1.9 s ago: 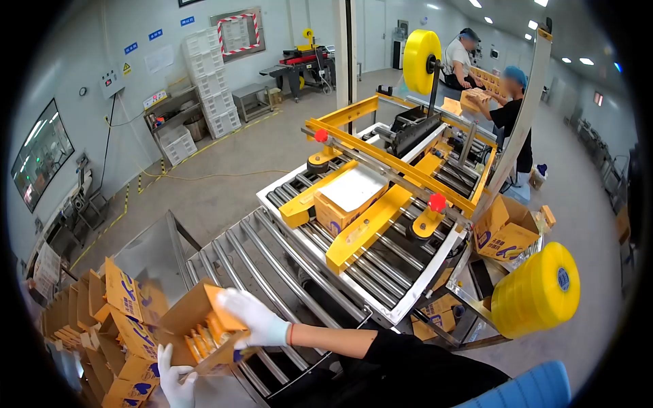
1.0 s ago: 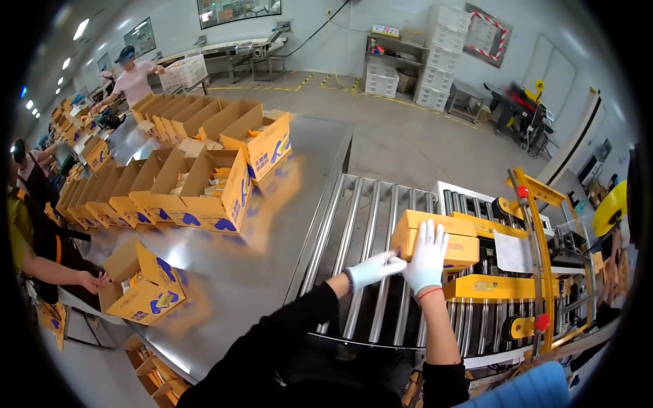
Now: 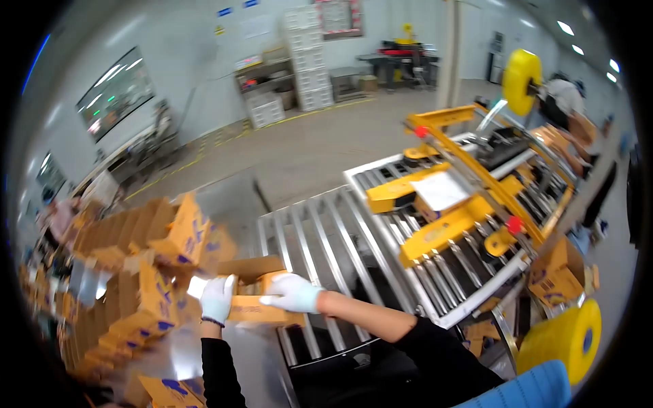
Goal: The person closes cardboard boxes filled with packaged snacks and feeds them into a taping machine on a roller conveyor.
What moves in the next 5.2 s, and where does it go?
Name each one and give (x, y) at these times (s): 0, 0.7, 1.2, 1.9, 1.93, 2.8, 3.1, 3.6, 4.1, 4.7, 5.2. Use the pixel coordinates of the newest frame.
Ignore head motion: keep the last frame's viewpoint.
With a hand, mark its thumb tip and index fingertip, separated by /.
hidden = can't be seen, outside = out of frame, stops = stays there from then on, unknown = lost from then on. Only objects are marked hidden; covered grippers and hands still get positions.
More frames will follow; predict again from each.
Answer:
orange cardboard snack box: (250, 294) (344, 233) (348, 232) (412, 212) (412, 212) hidden hidden hidden hidden hidden hidden
orange cardboard snack box: (173, 393) (173, 393) (186, 308) (279, 278) (281, 279) (351, 229) (396, 211) (430, 201) hidden hidden hidden
orange cardboard snack box: (143, 298) (143, 298) (143, 298) (143, 298) (143, 298) (143, 298) (143, 298) (247, 293) (244, 290) (386, 222) (391, 227)
orange cardboard snack box: (180, 233) (180, 233) (180, 233) (180, 233) (180, 233) (180, 233) (180, 233) (180, 233) (180, 233) (180, 233) (236, 274)
left hand: (233, 280)/(229, 286) (326, 270)/(323, 259) (196, 329)/(188, 327) (257, 326)/(256, 317) (256, 325)/(254, 318) (332, 246)/(327, 240) (213, 274)/(202, 267) (189, 292)/(182, 285) (221, 279)/(220, 279) (293, 237)/(275, 221) (212, 240)/(213, 242)
right hand: (267, 305)/(273, 299) (327, 268)/(328, 223) (315, 258)/(333, 227) (323, 305)/(306, 265) (319, 311)/(302, 281) (341, 262)/(338, 221) (373, 230)/(370, 223) (288, 330)/(269, 298) (269, 294)/(262, 252) (369, 244)/(371, 212) (308, 301)/(302, 257)

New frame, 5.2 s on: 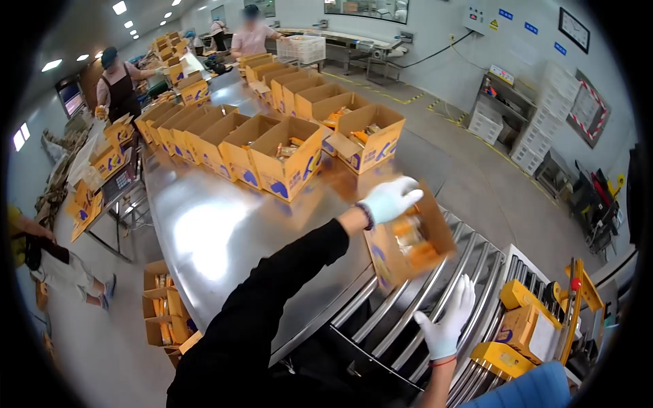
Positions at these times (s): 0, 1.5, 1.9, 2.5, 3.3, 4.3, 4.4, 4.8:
orange cardboard snack box: (408, 235) (516, 311) (523, 341) hidden hidden hidden hidden hidden
orange cardboard snack box: (288, 158) (288, 158) (339, 221) (402, 262) (428, 266) (521, 320) (517, 325) (437, 369)
left hand: (421, 191)/(410, 190) (353, 180)/(351, 166) (348, 198)/(350, 186) (376, 239)/(373, 234) (415, 255)/(403, 221) (404, 377)/(406, 381) (369, 394)/(370, 397) (345, 401)/(340, 397)
right hand: (421, 309)/(460, 280) (495, 309)/(498, 298) (387, 310)/(409, 279) (397, 309)/(400, 293) (435, 292)/(471, 263) (493, 333)/(525, 322) (499, 336)/(528, 327) (468, 391)/(485, 372)

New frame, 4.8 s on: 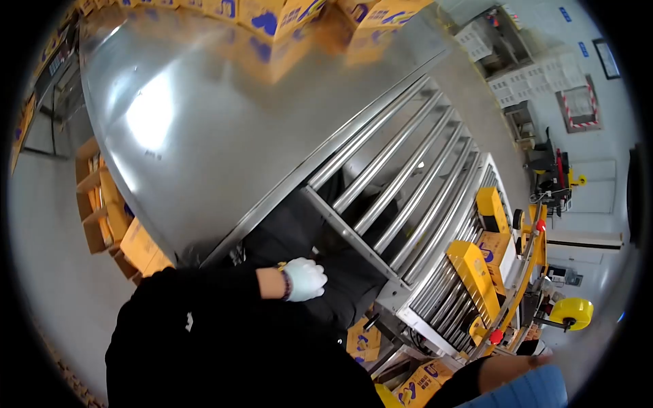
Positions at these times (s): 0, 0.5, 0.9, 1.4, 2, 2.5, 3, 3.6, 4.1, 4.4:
orange cardboard snack box: (380, 12) (380, 12) (380, 12) (380, 12) (409, 49) (447, 215) (448, 190) (456, 166) (480, 190) (488, 211)
orange cardboard snack box: (281, 17) (281, 17) (281, 17) (281, 17) (281, 17) (281, 17) (281, 17) (281, 17) (281, 17) (358, 29)
left hand: (320, 292)/(313, 285) (333, 306)/(325, 299) (330, 301)/(324, 293) (416, 77)/(424, 53) (409, 42)/(396, 35) (381, 188)/(386, 158) (426, 164)/(417, 158) (436, 127)/(428, 115) (400, 29)/(404, 9) (382, 55)/(360, 52)
right hand: (532, 297)/(567, 275) (337, 322)/(339, 309) (340, 316)/(338, 313) (386, 294)/(373, 307) (364, 298)/(347, 305) (414, 283)/(442, 268) (439, 230)/(443, 206) (429, 212)/(468, 184) (455, 194)/(487, 177) (467, 225)/(497, 205)

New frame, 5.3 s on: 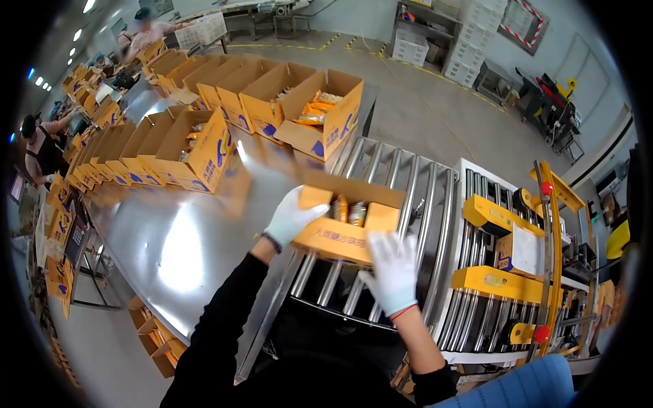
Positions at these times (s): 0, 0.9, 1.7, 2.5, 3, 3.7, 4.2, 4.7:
orange cardboard snack box: (347, 219) (490, 232) hidden hidden hidden hidden hidden hidden
orange cardboard snack box: (321, 112) (325, 109) (390, 230) (481, 242) (504, 271) hidden hidden hidden
orange cardboard snack box: (194, 150) (194, 150) (194, 150) (194, 150) (280, 214) (346, 231) (480, 242) (514, 266)
orange cardboard snack box: (158, 150) (158, 150) (158, 150) (158, 150) (158, 150) (158, 150) (158, 150) (311, 214)
left hand: (323, 202)/(315, 188) (369, 117)/(360, 103) (379, 212)/(378, 206) (360, 205)/(352, 187) (252, 242)/(250, 235) (333, 189)/(332, 183) (243, 132)/(238, 125) (268, 250)/(266, 243)
right hand: (364, 275)/(373, 233) (453, 249)/(486, 213) (420, 257)/(429, 234) (448, 245)/(480, 213) (333, 257)/(334, 216) (372, 276)/(388, 235) (464, 232)/(472, 210) (330, 265)/(332, 223)

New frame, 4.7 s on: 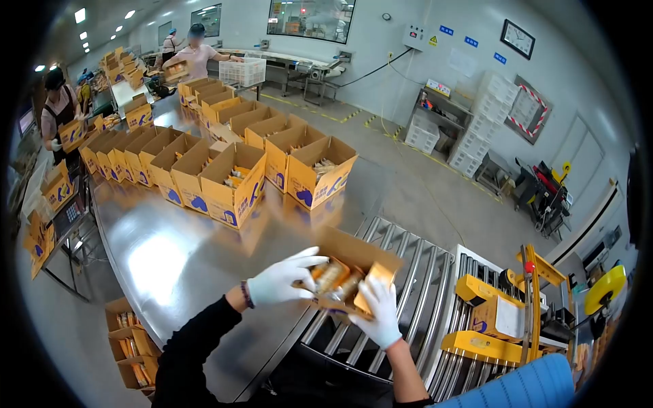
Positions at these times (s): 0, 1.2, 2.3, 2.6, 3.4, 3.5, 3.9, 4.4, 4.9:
orange cardboard snack box: (352, 273) (489, 292) hidden hidden hidden hidden hidden hidden hidden
orange cardboard snack box: (321, 171) (330, 169) (382, 279) (465, 297) (509, 316) (509, 316) hidden hidden hidden
orange cardboard snack box: (233, 184) (233, 184) (233, 184) (233, 184) (366, 288) (366, 289) (374, 289) (485, 305) (500, 318)
orange cardboard snack box: (198, 175) (198, 175) (198, 175) (198, 175) (198, 175) (198, 175) (198, 175) (198, 175) (311, 252)
left hand: (311, 297)/(310, 291) (331, 177)/(327, 168) (364, 253)/(356, 245) (427, 308)/(423, 298) (352, 286)/(350, 282) (361, 272)/(355, 264) (358, 262)/(353, 254) (395, 263)/(392, 247) (296, 279)/(293, 273)
right hand: (352, 317)/(363, 283) (460, 301)/(467, 285) (379, 325)/(400, 292) (429, 306)/(457, 282) (375, 327)/(375, 309) (383, 308)/(392, 282) (369, 331)/(393, 300) (446, 300)/(465, 282) (361, 312)/(393, 281)

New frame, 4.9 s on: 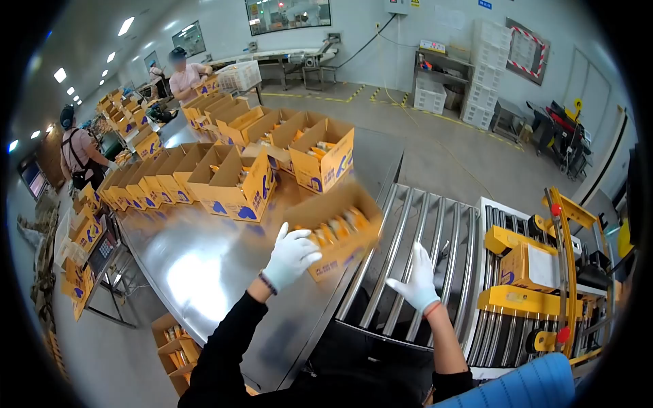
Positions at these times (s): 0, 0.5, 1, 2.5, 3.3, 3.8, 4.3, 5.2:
orange cardboard snack box: (332, 230) (364, 256) (487, 250) hidden hidden hidden hidden hidden
orange cardboard snack box: (322, 153) (322, 153) (322, 153) (452, 248) (528, 265) hidden hidden hidden
orange cardboard snack box: (243, 184) (243, 184) (243, 184) (243, 184) (330, 233) (373, 243) (417, 248) (544, 273)
orange cardboard snack box: (291, 141) (291, 141) (291, 141) (291, 141) (291, 141) (291, 141) (291, 141) (379, 237)
left hand: (317, 257)/(314, 252) (337, 237)/(323, 223) (455, 255)/(451, 242) (427, 234)/(424, 228) (318, 208)/(320, 204) (361, 235)/(351, 222) (404, 226)/(398, 219) (354, 236)/(357, 227)
right hand: (388, 280)/(413, 244) (384, 266)/(391, 227) (446, 264)/(470, 231) (442, 279)/(464, 246) (379, 297)/(393, 252) (381, 270)/(386, 244) (429, 284)/(453, 243) (425, 280)/(451, 244)

